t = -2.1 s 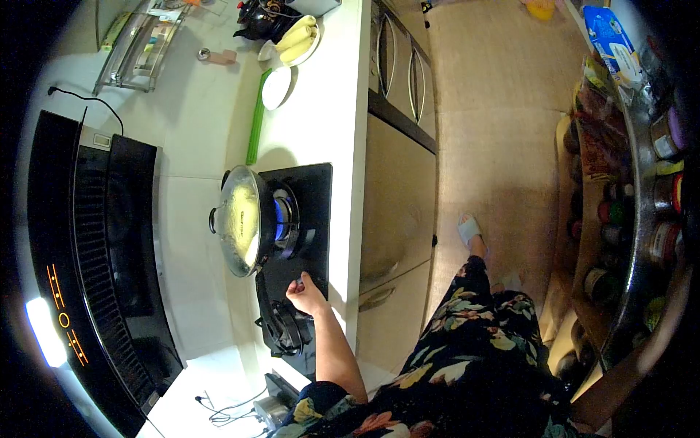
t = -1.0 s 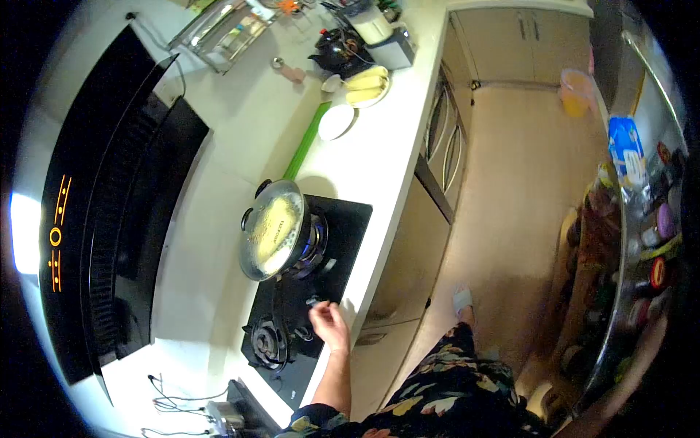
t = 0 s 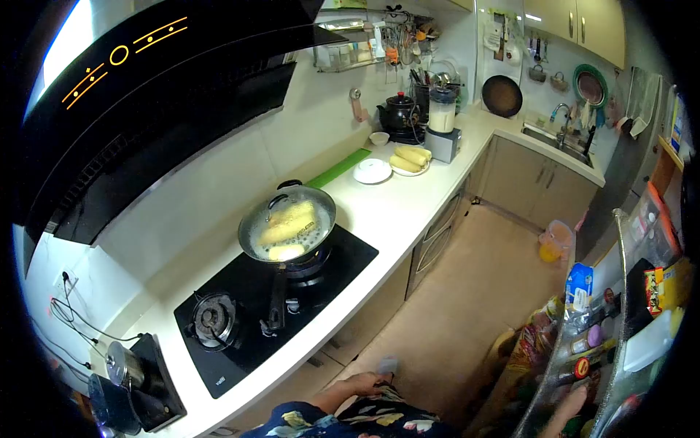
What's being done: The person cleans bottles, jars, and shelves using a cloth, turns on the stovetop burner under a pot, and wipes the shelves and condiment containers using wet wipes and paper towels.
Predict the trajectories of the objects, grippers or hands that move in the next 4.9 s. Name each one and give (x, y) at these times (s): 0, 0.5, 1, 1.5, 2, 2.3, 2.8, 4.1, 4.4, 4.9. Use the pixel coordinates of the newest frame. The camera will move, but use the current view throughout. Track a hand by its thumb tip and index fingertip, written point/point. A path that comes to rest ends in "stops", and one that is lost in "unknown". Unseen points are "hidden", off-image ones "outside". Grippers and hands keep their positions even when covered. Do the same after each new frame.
white wet wipe: hidden hidden hidden hidden hidden hidden (588, 375) (545, 358) (537, 367) (540, 356)
left hand: (384, 393)/(384, 383) (405, 392)/(406, 387) (434, 386)/(437, 386) (445, 181)/(446, 174) (423, 163)/(420, 152) (420, 165)/(415, 158) (473, 209)/(481, 202) (383, 261)/(384, 253) (319, 285)/(312, 284) (289, 304)/(280, 306)
right hand: (576, 384)/(582, 385) (572, 388)/(586, 381) (576, 385)/(590, 378) (586, 365)/(598, 363) (594, 353)/(604, 354) (595, 360)/(603, 362) (579, 384)/(590, 375) (548, 360)/(548, 352) (542, 368)/(543, 359) (545, 357)/(548, 348)

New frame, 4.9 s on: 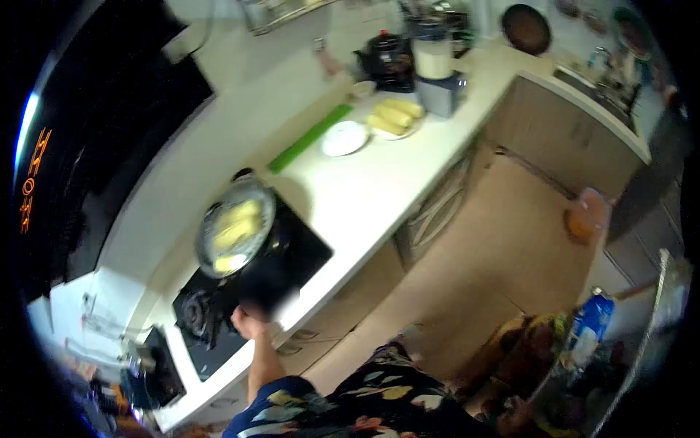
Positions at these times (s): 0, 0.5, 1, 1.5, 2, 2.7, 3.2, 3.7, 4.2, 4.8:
white wet wipe: (507, 404) (518, 398) (525, 420) outside outside outside outside outside outside hidden
large jar with red and white lid: outside outside outside outside outside outside outside outside outside (519, 417)
left hand: (247, 306)/(241, 306) (354, 311)/(358, 304) (477, 347)/(481, 348) (492, 422)/(501, 426) outside outside outside outside outside (491, 422)/(532, 412)
right hand: (511, 408)/(521, 396) (513, 406)/(525, 397) (513, 428)/(521, 424) outside outside outside outside outside outside outside

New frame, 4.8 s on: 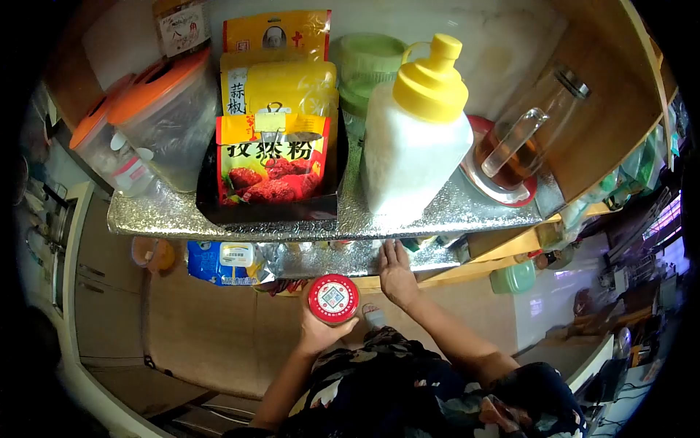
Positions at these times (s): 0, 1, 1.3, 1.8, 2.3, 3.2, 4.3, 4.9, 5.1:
white wet wipe: hidden hidden (371, 260) (380, 252) (401, 264) (428, 262) hidden (361, 255) (363, 256)
large jar with red and white lid: (332, 300) (322, 307) (319, 309) (331, 311) (374, 265) (396, 235) stops
small jar with red and yellow lid: (340, 243) (340, 243) (340, 243) (340, 243) (340, 243) (340, 243) hidden (339, 269) (336, 267)
right hand: (384, 266)/(386, 247) (368, 245)/(365, 235) (377, 280)/(364, 264) (385, 271)/(384, 255) (414, 277)/(405, 265) (434, 271)/(428, 262) (349, 270)/(348, 253) (371, 277)/(363, 263) (368, 269)/(360, 256)

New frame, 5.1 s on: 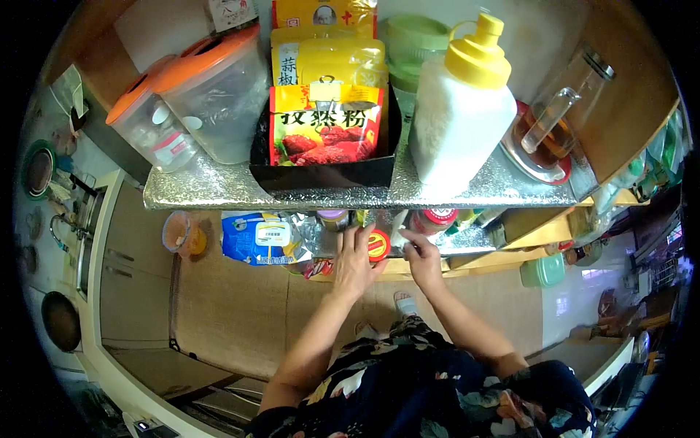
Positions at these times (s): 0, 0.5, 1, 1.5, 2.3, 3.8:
white wet wipe: (402, 235) (372, 227) (383, 231) (417, 266) hidden hidden
small jar with red and yellow lid: (376, 245) (372, 247) (375, 245) (394, 223) (395, 210) (397, 207)
left hand: (381, 259)/(372, 226) (384, 260)/(363, 235) (389, 259)/(363, 232) (410, 237)/(373, 215) (408, 233)/(374, 208) (405, 226)/(376, 204)
right hand: (407, 248)/(400, 236) (383, 239)/(376, 226) (393, 239)/(389, 231) (426, 270)/(426, 265) (447, 205)/(441, 188) (396, 167)/(400, 156)

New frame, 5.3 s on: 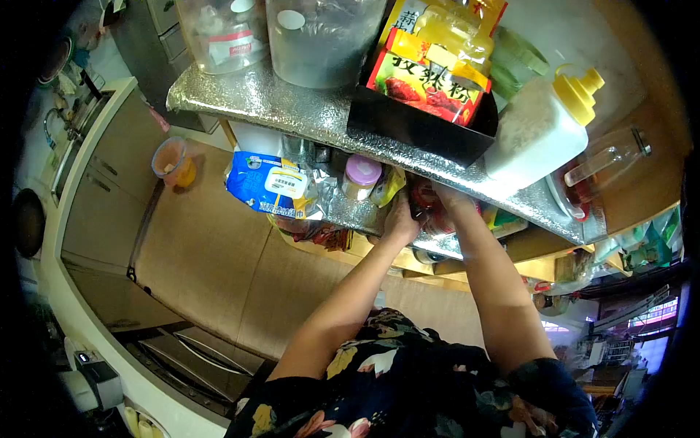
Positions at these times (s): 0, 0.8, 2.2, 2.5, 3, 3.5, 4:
white wet wipe: hidden hidden (365, 187) (349, 164) (405, 220) (360, 213) (413, 224)
left hand: (425, 215)/(404, 179) (366, 200)/(359, 178) (373, 184)/(357, 167) (363, 179)/(354, 167) (375, 195)/(344, 168) (258, 194)/(236, 195) (266, 200)/(254, 197)
right hand: (423, 154)/(432, 139) (416, 151)/(421, 138) (375, 207)/(361, 190) (366, 188)/(360, 177) (411, 250)/(404, 233) (367, 240)/(357, 223) (409, 248)/(406, 225)

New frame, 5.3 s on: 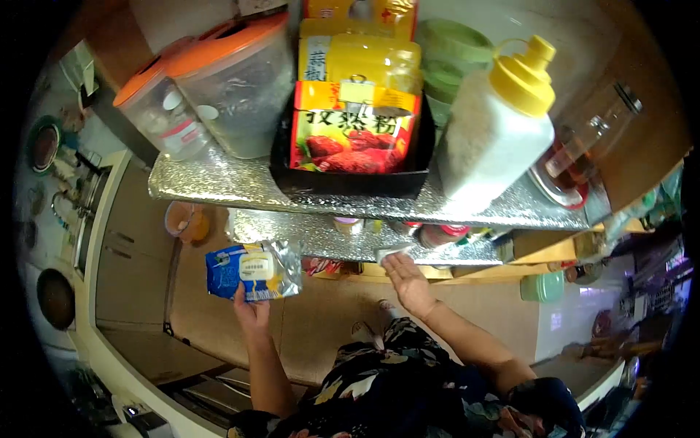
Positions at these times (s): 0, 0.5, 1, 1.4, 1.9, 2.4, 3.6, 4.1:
white wet wipe: (389, 255) hidden hidden hidden (232, 221) hidden (346, 243) (413, 249)
blue wet wipes pack: (254, 270) (242, 304) (219, 278) (205, 270) (207, 265) (210, 266) (268, 240) (284, 239)
left hand: (240, 283)/(242, 270) (226, 318)/(228, 303) (200, 285)/(206, 274) (185, 271)/(194, 263) (185, 262)/(196, 256) (188, 261)/(200, 255) (244, 245)/(263, 241) (275, 245)/(283, 265)
right hand: (397, 277)/(388, 259) (313, 251)/(307, 236) (270, 249)/(274, 223) (299, 245)/(305, 228) (244, 240)/(236, 224) (309, 262)/(300, 239) (357, 272)/(348, 252) (402, 272)/(399, 254)

